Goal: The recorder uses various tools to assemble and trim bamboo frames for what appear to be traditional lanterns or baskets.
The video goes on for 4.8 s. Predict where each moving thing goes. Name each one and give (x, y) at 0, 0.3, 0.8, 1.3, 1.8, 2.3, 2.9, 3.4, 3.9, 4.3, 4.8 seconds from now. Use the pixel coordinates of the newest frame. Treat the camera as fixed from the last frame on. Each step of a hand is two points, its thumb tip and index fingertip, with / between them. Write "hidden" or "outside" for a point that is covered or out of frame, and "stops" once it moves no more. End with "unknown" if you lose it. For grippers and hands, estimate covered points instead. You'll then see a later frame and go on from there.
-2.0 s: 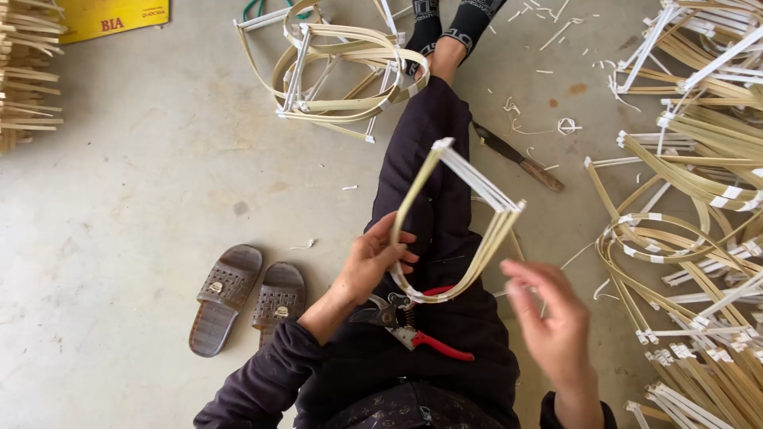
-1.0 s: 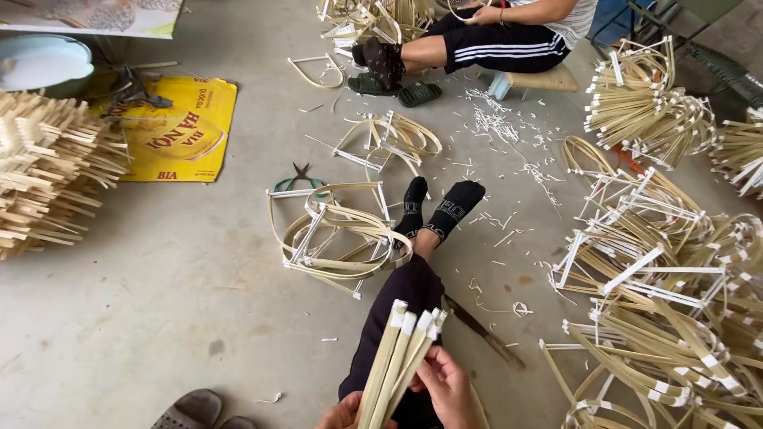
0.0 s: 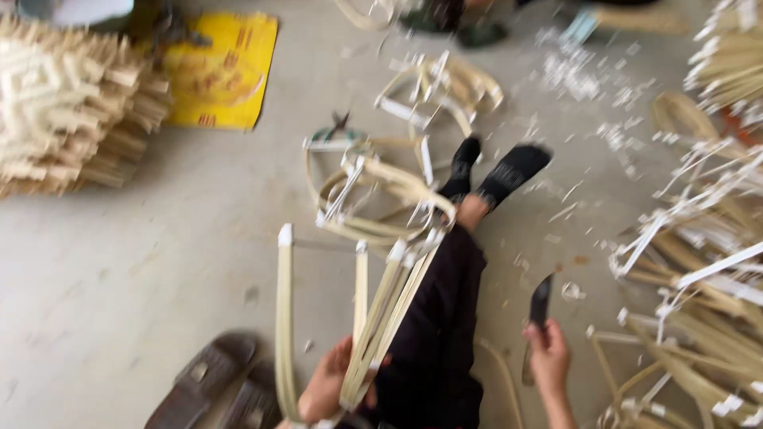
U-shaped bamboo frame with thick white bindings: (391, 316) (403, 319) (426, 335) (421, 328) (428, 320) (445, 332) (441, 319) (457, 321) (462, 325) (458, 322) (438, 286)
U-shaped bamboo frame with white crossbar: (320, 322) (332, 321) (345, 339) (340, 331) (353, 321) (366, 322) (355, 307) (347, 291) (353, 296) (360, 296) (374, 286)
knife with wooden handle: (540, 322) (474, 341) (494, 328) (469, 365) (459, 367) (467, 373) (482, 369) (488, 383) (498, 367) (491, 365) (470, 342)
left hand: (373, 370)/(376, 335) (385, 365)/(388, 341) (388, 375)/(387, 346) (390, 367)/(390, 345) (389, 367)/(386, 328) (394, 363)/(387, 317) (395, 357)/(389, 315) (394, 355)/(394, 316) (395, 360)/(393, 319) (396, 362)/(397, 324) (399, 345)/(399, 313)
right hand: (531, 328)/(533, 322) (484, 356)/(483, 318) (481, 318)/(479, 307) (450, 362)/(444, 348) (442, 369)/(433, 364) (448, 373)/(436, 367) (453, 371)/(449, 343) (429, 389)/(433, 348) (424, 369)/(420, 331) (410, 370)/(404, 341) (454, 339)/(449, 311)

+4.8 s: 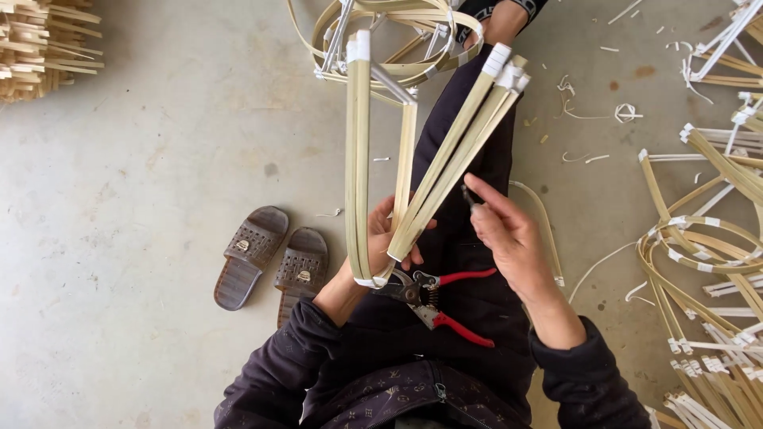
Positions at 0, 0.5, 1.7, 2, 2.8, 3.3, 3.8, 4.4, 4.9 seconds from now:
U-shaped bamboo frame with thick white bindings: (455, 155) (488, 182) (490, 191) (495, 189) (476, 198) (481, 182) (503, 195) (507, 198) (494, 173)
U-shaped bamboo frame with white crossbar: (379, 167) (374, 175) (372, 181) (369, 182) (389, 183) (411, 176) (414, 178) (427, 180) (412, 168)
knife with wooden handle: (486, 224) (497, 273) (558, 249) (568, 241) (570, 241) (596, 202) (594, 232) (586, 235) (567, 262)
left hand: (415, 228)/(414, 193) (418, 234)/(413, 196) (419, 241)/(411, 205) (421, 244)/(416, 204) (421, 245)/(417, 209) (416, 237)/(409, 208) (424, 242)/(418, 212) (426, 246)/(421, 209) (427, 236)/(420, 204)
right hand: (477, 213)/(470, 182) (430, 242)/(420, 219) (474, 221)/(484, 179) (509, 188)/(506, 187) (498, 191)/(499, 180) (603, 172)/(621, 147) (507, 200)/(497, 161) (489, 207)/(483, 187) (493, 233)/(513, 179)

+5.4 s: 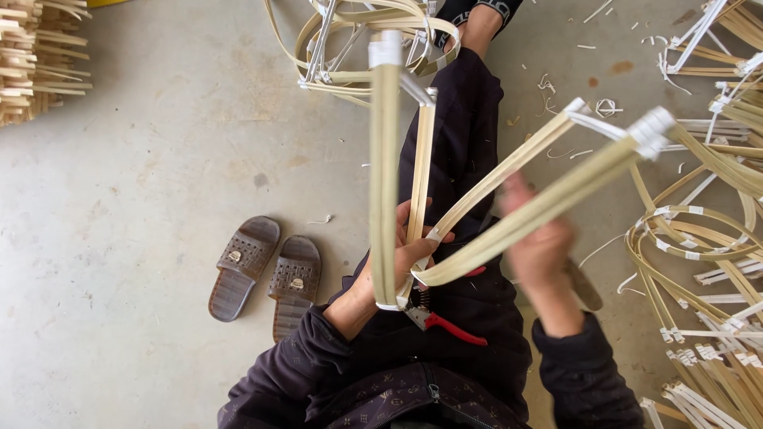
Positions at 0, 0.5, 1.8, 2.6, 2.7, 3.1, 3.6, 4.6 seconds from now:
U-shaped bamboo frame with thick white bindings: (525, 200) (496, 194) (480, 191) (491, 192) (494, 193) (486, 196) (470, 191) (468, 228)
U-shaped bamboo frame with white crossbar: (399, 176) (411, 189) (400, 186) (405, 183) (407, 184) (402, 188) (404, 191) (495, 158)
knife with wooden handle: (554, 250) (550, 253) (577, 246) (591, 244) (566, 249) (591, 243) (583, 234) hidden
left hand: (433, 240)/(423, 201) (425, 251)/(415, 215) (417, 247)/(418, 238) (423, 248)/(418, 233) (425, 248)/(418, 227) (423, 250)/(422, 244) (404, 239)/(393, 206) (359, 259)/(362, 240)
right hand: (509, 194)/(504, 177) (478, 207)/(473, 187) (508, 190)/(546, 145) (526, 187)/(529, 164) (484, 210)/(484, 181) (522, 182)/(528, 168) (537, 173)/(537, 152) (461, 227)/(459, 223)

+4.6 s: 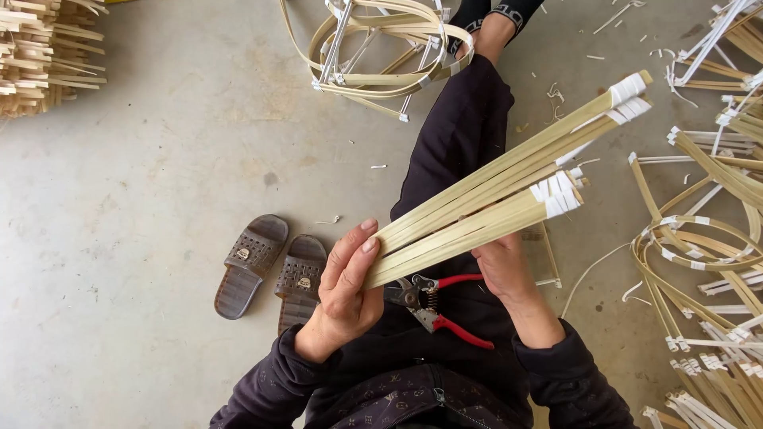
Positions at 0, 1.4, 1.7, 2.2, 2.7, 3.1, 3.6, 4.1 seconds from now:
U-shaped bamboo frame with thick white bindings: (477, 230) (538, 228) (536, 222) (494, 195) (389, 201) (402, 199) (441, 192) (493, 243)
U-shaped bamboo frame with white crossbar: (507, 161) (451, 168) (451, 168) (451, 168) (460, 170) (443, 189) (462, 176) (462, 176)
knife with wooden handle: hidden (485, 235) (485, 235) (485, 235) (485, 235) (485, 235) (466, 232) (473, 252)
left hand: (368, 258)/(373, 239) (397, 311)/(409, 304) (398, 310)/(412, 303) (355, 263)/(399, 264) (392, 256)/(401, 246) (369, 256)/(376, 232) (368, 258)/(376, 239) (380, 267)/(393, 247)
right hand: (468, 229)/(466, 224) (428, 228)/(429, 215) (460, 208)/(437, 222) (456, 207)/(441, 211) (456, 240)/(447, 215) (438, 242)/(435, 205) (431, 247)/(433, 225) (459, 246)/(450, 219)

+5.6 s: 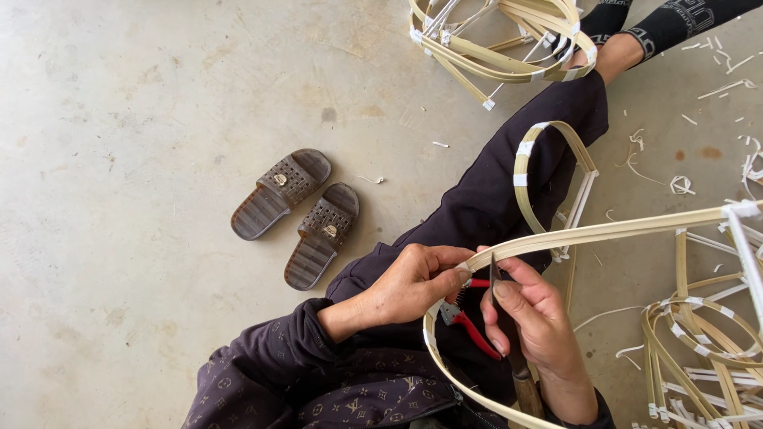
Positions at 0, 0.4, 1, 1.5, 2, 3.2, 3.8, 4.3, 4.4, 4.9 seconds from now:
U-shaped bamboo frame with thick white bindings: (590, 316) (591, 317) (589, 317) (579, 239) (479, 220) (396, 338) (396, 346) (401, 352) (401, 353) (405, 343)
knife with wooden handle: (510, 340) (510, 341) (507, 333) (496, 314) hidden (503, 254) stops
red-handled pruning shears: (457, 304) (457, 304) (457, 304) (457, 304) (457, 304) (516, 284) (589, 287) (493, 300) (494, 300) (502, 282)
left hand: (464, 272)/(483, 259) (463, 273)/(482, 262) (464, 271)/(481, 264) (445, 260)/(463, 256) (421, 257)/(438, 250) (457, 261)/(477, 236) (455, 268)/(472, 258) (460, 275)/(480, 263) (459, 276)/(479, 264) (459, 266)/(485, 253)
right hand: (503, 285)/(485, 252) (505, 285)/(486, 248) (500, 282)/(481, 247) (481, 282)/(496, 246) (478, 236)/(485, 209) (504, 315)/(513, 279) (544, 296)/(562, 275) (495, 321)/(511, 264) (497, 322)/(511, 263) (485, 296)/(491, 281)

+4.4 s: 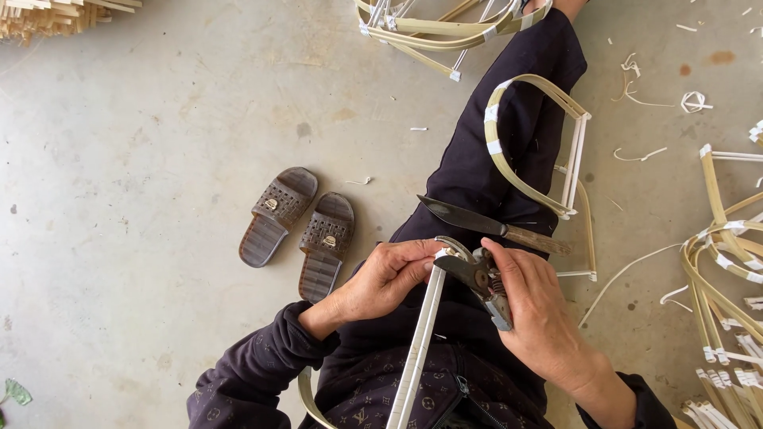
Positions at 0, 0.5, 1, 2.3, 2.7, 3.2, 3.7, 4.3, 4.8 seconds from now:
U-shaped bamboo frame with thick white bindings: (387, 352) (380, 344) (415, 321) (392, 343) (404, 344) (396, 353) (385, 356) (397, 359) (450, 207)
red-handled pruning shears: (482, 280) (500, 256) (499, 234) (572, 265) (488, 274) (481, 289) (482, 295) (486, 274) (477, 296)
left hand: (434, 264)/(455, 247) (424, 256)/(448, 237) (411, 278)/(441, 252) (445, 257)/(462, 242) (445, 262)/(462, 249) (447, 270)/(465, 257) (446, 276)/(466, 265) (454, 276)/(473, 264) (362, 136)/(376, 108)
right hand: (492, 301)/(489, 239) (484, 274)/(488, 257) (455, 250)/(456, 224) (547, 256)/(576, 226) (504, 290)/(502, 236) (488, 312)/(494, 251) (484, 313)/(492, 258) (479, 277)/(492, 273) (463, 321)/(472, 252)

